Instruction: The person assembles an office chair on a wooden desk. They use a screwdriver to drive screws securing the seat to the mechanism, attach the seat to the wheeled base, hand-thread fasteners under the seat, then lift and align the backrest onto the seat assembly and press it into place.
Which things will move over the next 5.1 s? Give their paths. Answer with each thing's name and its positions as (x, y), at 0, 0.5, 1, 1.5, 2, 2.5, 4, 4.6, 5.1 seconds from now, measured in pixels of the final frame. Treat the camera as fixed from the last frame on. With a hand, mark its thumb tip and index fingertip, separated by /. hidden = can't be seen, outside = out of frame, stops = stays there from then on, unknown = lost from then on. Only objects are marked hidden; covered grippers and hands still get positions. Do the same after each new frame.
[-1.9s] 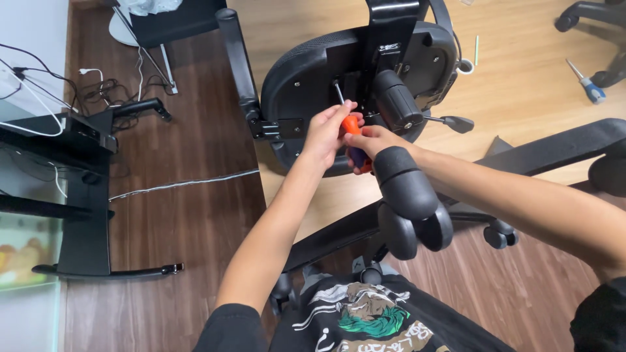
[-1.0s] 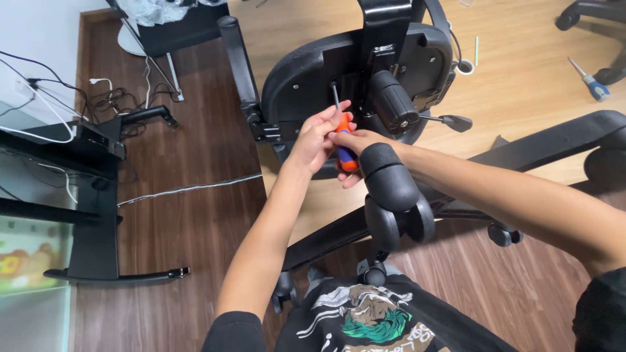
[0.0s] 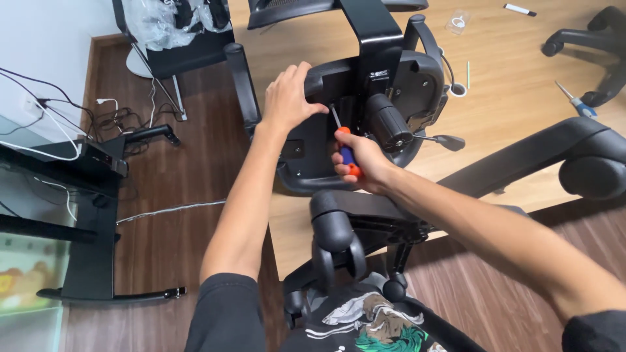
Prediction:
black mesh-back office chair: (364, 123) (358, 123) (356, 121) (355, 121) (354, 118) (351, 117) (356, 120) stops
left hand: (326, 111)/(308, 70) (327, 112)/(309, 64) (323, 111)/(309, 62) (323, 113)/(315, 68) (328, 117)/(312, 64) (316, 106)/(305, 67) (350, 129)/(352, 131) (344, 128)/(353, 127) (356, 125)/(355, 136)
right hand: (339, 132)/(338, 148) (338, 141)/(343, 159) (339, 126)/(334, 151) (337, 134)/(340, 154) (343, 137)/(338, 157) (344, 136)/(342, 155) (339, 158)/(351, 159) (348, 153)/(358, 156) (368, 141)/(356, 168)

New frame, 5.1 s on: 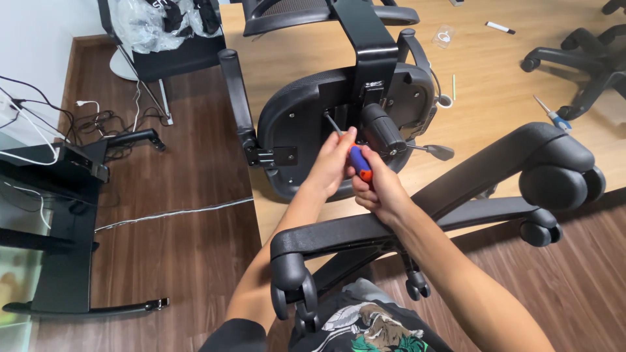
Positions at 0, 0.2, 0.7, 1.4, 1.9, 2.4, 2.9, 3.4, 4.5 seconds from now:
left hand: (354, 131)/(352, 141) (343, 135)/(349, 136) (340, 127)/(353, 129) (338, 134)/(355, 129) (339, 136)/(351, 132) (334, 136)/(345, 133) (346, 132)/(354, 138) (342, 137)/(354, 134) (339, 133)/(353, 139)
right hand: (367, 147)/(355, 173) (354, 152)/(349, 173) (368, 146)/(363, 173) (369, 145)/(354, 160) (341, 165)/(365, 171) (347, 151)/(343, 180) (367, 148)/(354, 162) (343, 165)/(363, 170) (359, 159)/(355, 176)

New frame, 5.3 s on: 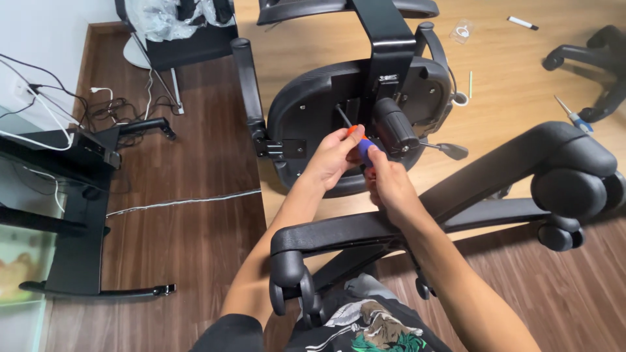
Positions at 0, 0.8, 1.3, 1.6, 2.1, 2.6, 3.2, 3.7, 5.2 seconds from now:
left hand: (360, 129)/(366, 138) (360, 133)/(370, 141) (351, 133)/(365, 137) (356, 130)/(362, 140) (352, 132)/(362, 135) (347, 126)/(362, 139) (354, 140)/(361, 150) (344, 129)/(360, 144) (353, 133)/(363, 141)
right hand: (374, 146)/(376, 176) (360, 155)/(370, 174) (354, 161)/(371, 164) (367, 144)/(364, 172) (359, 152)/(364, 158) (374, 142)/(361, 155) (352, 159)/(358, 162) (349, 158)/(352, 157) (364, 149)/(348, 162)

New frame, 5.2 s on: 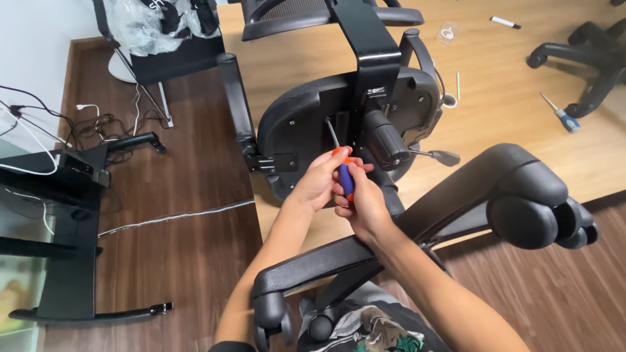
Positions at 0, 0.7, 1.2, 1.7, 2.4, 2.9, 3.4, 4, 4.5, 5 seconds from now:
orange and blue screwdriver: (342, 160) (351, 157) (385, 88) (575, 50) (470, 166) (446, 166) stops
black rectangular plastic cover: (496, 186) (496, 186) (496, 186) (496, 186) (496, 186) (488, 181) (490, 56) outside outside outside
right hand: (353, 163)/(338, 177) (327, 184)/(326, 186) (447, 111)/(428, 111) (510, 75)/(500, 77) (441, 189)/(451, 188) (462, 189)/(484, 180) (469, 77)/(484, 56) outside outside outside

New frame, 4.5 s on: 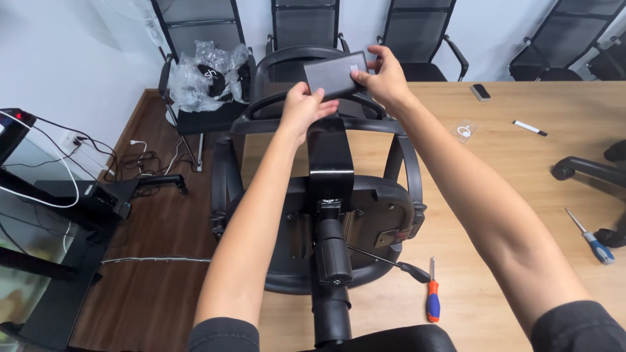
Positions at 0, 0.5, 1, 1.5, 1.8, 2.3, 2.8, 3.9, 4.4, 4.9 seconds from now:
black rectangular plastic cover: (336, 75) (336, 85) (332, 91) (330, 100) (332, 96) (335, 93) (332, 94) (335, 90) (331, 92) (336, 99)
left hand: (320, 85)/(321, 90) (325, 93)/(317, 91) (332, 93)/(323, 102) (325, 91)/(323, 95) (325, 87)/(320, 94) (332, 84)/(322, 94) (328, 85)/(318, 92) (328, 88)/(324, 95) (321, 84)/(314, 94) (307, 101)/(302, 119)
right hand: (353, 72)/(367, 49) (344, 68)/(346, 49) (341, 83)/(349, 99) (334, 87)/(343, 103) (336, 84)/(350, 95) (341, 84)/(346, 98) (338, 83)/(348, 95) (332, 102)/(351, 90) (338, 90)/(352, 88) (324, 48)/(325, 66)

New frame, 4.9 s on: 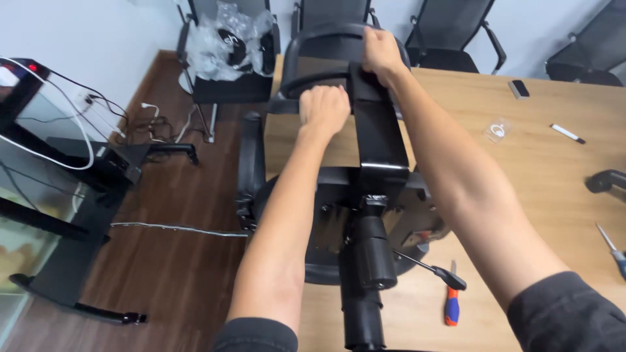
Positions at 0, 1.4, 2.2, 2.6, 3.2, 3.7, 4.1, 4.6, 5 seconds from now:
black mesh-back office chair: (362, 217) (367, 234) (408, 289) (399, 243) (392, 205) (397, 185) (405, 192) (399, 207) (403, 231)
black rectangular plastic cover: (367, 82) (367, 82) (407, 46) (437, 19) (413, 126) (400, 176) (404, 178) (360, 170) (282, 140)
left hand: (343, 85)/(335, 103) (379, 119)/(383, 120) (433, 151)/(439, 129) (428, 175)/(433, 148) (417, 240)/(411, 224) (400, 248)/(394, 240) (404, 255)/(400, 245) (403, 265)/(339, 234) (330, 220)/(280, 195)
right hand: (366, 26)/(366, 46) (391, 124)/(381, 134) (452, 154)/(438, 158) (439, 169)/(432, 166) (415, 243)/(415, 239) (399, 255)/(405, 237) (406, 264)/(415, 243) (363, 260)/(376, 244) (500, 281)/(497, 275)

